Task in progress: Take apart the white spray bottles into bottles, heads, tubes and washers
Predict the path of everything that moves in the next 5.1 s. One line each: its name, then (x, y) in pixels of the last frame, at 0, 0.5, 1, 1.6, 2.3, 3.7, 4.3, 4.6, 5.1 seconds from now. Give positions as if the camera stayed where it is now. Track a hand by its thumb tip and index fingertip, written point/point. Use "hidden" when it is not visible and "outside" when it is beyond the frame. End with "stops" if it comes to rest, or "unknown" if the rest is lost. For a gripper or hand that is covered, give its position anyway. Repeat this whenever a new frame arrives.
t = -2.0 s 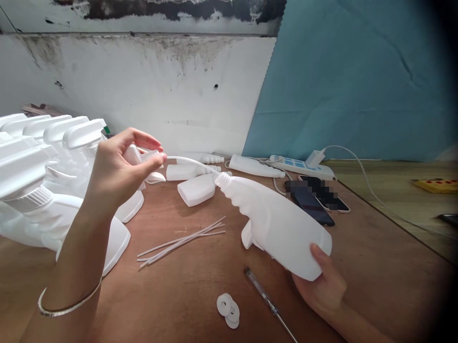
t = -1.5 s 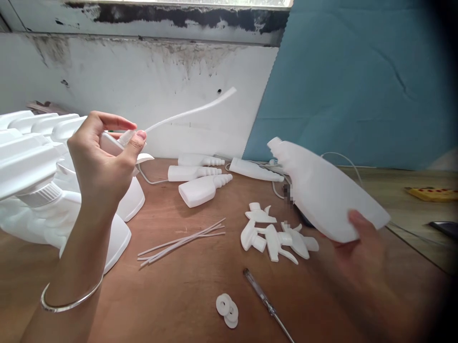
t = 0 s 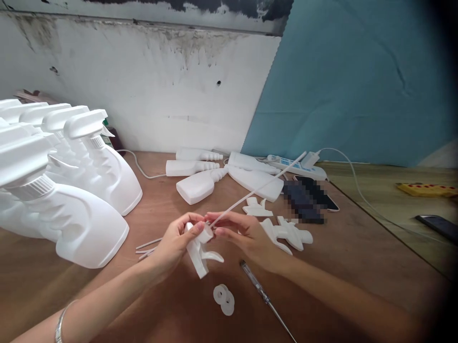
white trigger spray head: (198, 248) (200, 255) (200, 264) (205, 274) (205, 274) (203, 255) (200, 252) (200, 251) (204, 253)
thin white dip tube: (258, 191) (221, 194) (226, 195) (241, 195) (172, 242) stops
clear-handled screwdriver: (266, 297) (266, 297) (266, 297) (266, 297) (266, 297) (222, 252) (214, 266) (212, 259) (219, 221)
left hand: (205, 222)/(206, 223) (210, 256)/(207, 248) (210, 262)/(196, 260) (212, 274)/(201, 270) (212, 276)/(200, 271) (209, 260)/(210, 251) (208, 259)/(210, 248) (207, 257)/(208, 250) (211, 259)/(209, 249)
right hand: (217, 230)/(206, 222) (201, 236)/(198, 239) (200, 240)/(204, 249) (212, 222)/(215, 232) (221, 221)/(214, 223) (241, 269)/(226, 256) (222, 267)/(210, 280) (221, 261)/(213, 280) (219, 225)/(229, 219)

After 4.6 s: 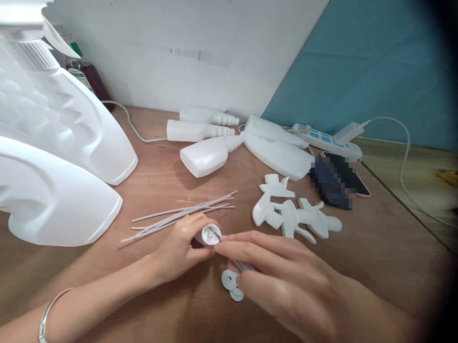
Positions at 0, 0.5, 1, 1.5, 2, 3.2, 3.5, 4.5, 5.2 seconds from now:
white trigger spray head: (210, 235) (216, 238) (216, 240) (211, 233) (215, 238) (219, 248) (219, 247) (215, 241) (217, 236)
clear-handled screwdriver: (236, 260) (251, 208) (249, 207) (238, 257) (250, 208) (241, 207) (242, 210) (240, 206) (249, 222)
white ring washer: hidden hidden hidden hidden hidden (215, 244) (215, 242) (210, 235) (227, 262)
left hand: (219, 244)/(221, 234) (224, 247)/(221, 233) (224, 251)/(226, 237) (219, 240)/(221, 233) (220, 245)/(220, 238) (228, 260)/(226, 246) (227, 256)/(223, 247) (223, 248)/(220, 240) (222, 243)/(220, 233)
right hand: (254, 269)/(242, 296) (248, 212)/(265, 205) (248, 209)/(263, 201) (248, 266)/(250, 296) (250, 209)/(267, 202) (241, 195)/(256, 188) (241, 198)/(253, 191) (242, 197)/(252, 192) (248, 202)/(256, 193)

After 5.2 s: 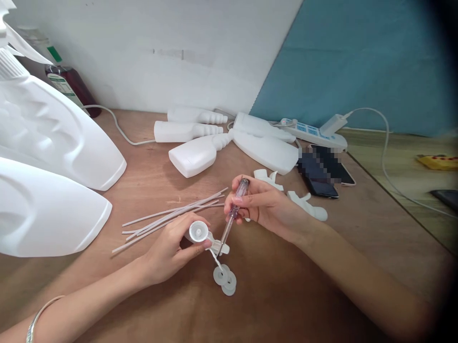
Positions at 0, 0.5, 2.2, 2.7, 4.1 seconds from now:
white trigger spray head: (203, 234) (185, 218) hidden (307, 185) (307, 185)
clear-handled screwdriver: (231, 219) (234, 227) hidden hidden (230, 247)
white ring washer: (215, 259) (227, 267) (241, 271) stops
white plastic bottle: (82, 138) (82, 138) (82, 138) (82, 138) (118, 107)
left hand: (210, 241)/(209, 231) (190, 222)/(187, 209) (207, 246)/(220, 244) (207, 249)/(216, 252) (201, 257)/(207, 256)
right hand: (231, 199)/(238, 190) (231, 222)/(231, 207) unknown

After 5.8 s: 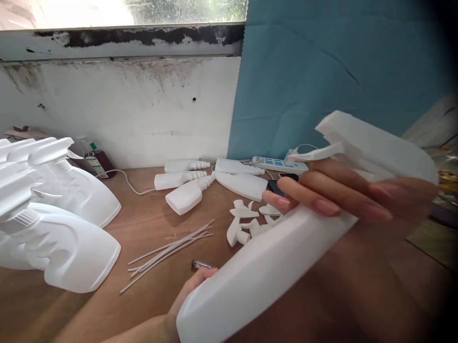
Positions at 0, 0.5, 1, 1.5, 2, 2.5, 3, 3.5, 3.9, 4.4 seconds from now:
white plastic bottle: (261, 272) (203, 211) (178, 184) (186, 170) (193, 168) (188, 157) (184, 160) stops
white trigger spray head: (376, 151) (435, 125) outside (269, 172) (259, 176) (231, 193) (197, 246) (171, 280) (142, 320) (121, 341)
thin white dip tube: hidden hidden (347, 175) (347, 188) (347, 200) (347, 211) (273, 222) (236, 242) (225, 254) (215, 258)

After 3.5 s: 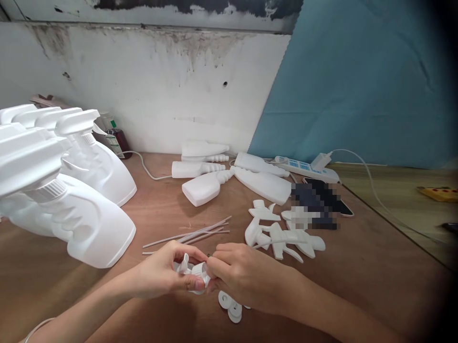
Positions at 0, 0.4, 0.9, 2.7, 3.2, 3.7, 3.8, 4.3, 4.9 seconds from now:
clear-handled screwdriver: (225, 267) (225, 267) (225, 267) (262, 240) (240, 280) (236, 303) (240, 295) (238, 273) (247, 248)
white trigger spray head: (192, 273) (164, 312) (143, 330) (204, 256) (200, 256) (201, 260) (200, 259) (200, 260) (203, 265)
thin white dip tube: (261, 245) (250, 257) (239, 258) (188, 238) stops
left hand: (210, 289)/(212, 272) (181, 325)/(188, 314) outside/(164, 320) (216, 267)/(218, 249) (209, 263)/(212, 251) (205, 265)/(212, 251) (207, 263)/(211, 251) (207, 263)/(211, 249) (208, 267)/(215, 254)
right hand: (213, 275)/(217, 280) (197, 302)/(196, 311) (189, 313)/(182, 320) (253, 243)/(239, 215) (239, 277)/(225, 263) (222, 285)/(211, 297) (225, 280)/(214, 294) (230, 267)/(217, 266) (232, 239)/(233, 238)

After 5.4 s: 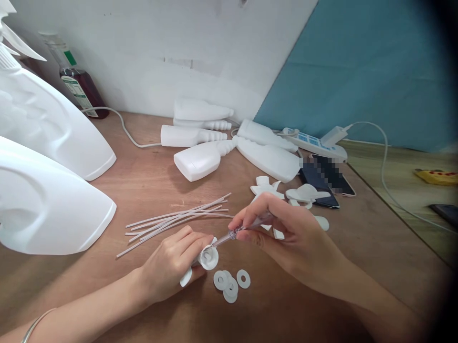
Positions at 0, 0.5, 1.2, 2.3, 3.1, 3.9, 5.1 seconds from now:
clear-handled screwdriver: (240, 231) (240, 227) (249, 245) (280, 280) (266, 263) (244, 272) (277, 284)
white trigger spray head: (203, 260) (205, 263) (209, 255) (263, 188) (261, 198) stops
white ring washer: (209, 256) (210, 260) (214, 273) (216, 279) (216, 279) (216, 279) hidden
white spray bottle with trigger head: (49, 204) (49, 204) (49, 204) (49, 204) (49, 204) (107, 209) (190, 313)
left hand: (205, 258)/(217, 241) (209, 261)/(221, 245) (208, 257)/(221, 248) (266, 192)/(266, 183) (192, 213)/(204, 187) (74, 253)/(56, 244) unknown
right hand: (244, 232)/(248, 231) (241, 220)/(249, 215) (252, 237)/(261, 232) (283, 271)/(289, 262) (268, 264)/(283, 267) (256, 272)/(259, 260) (304, 332)/(328, 334)

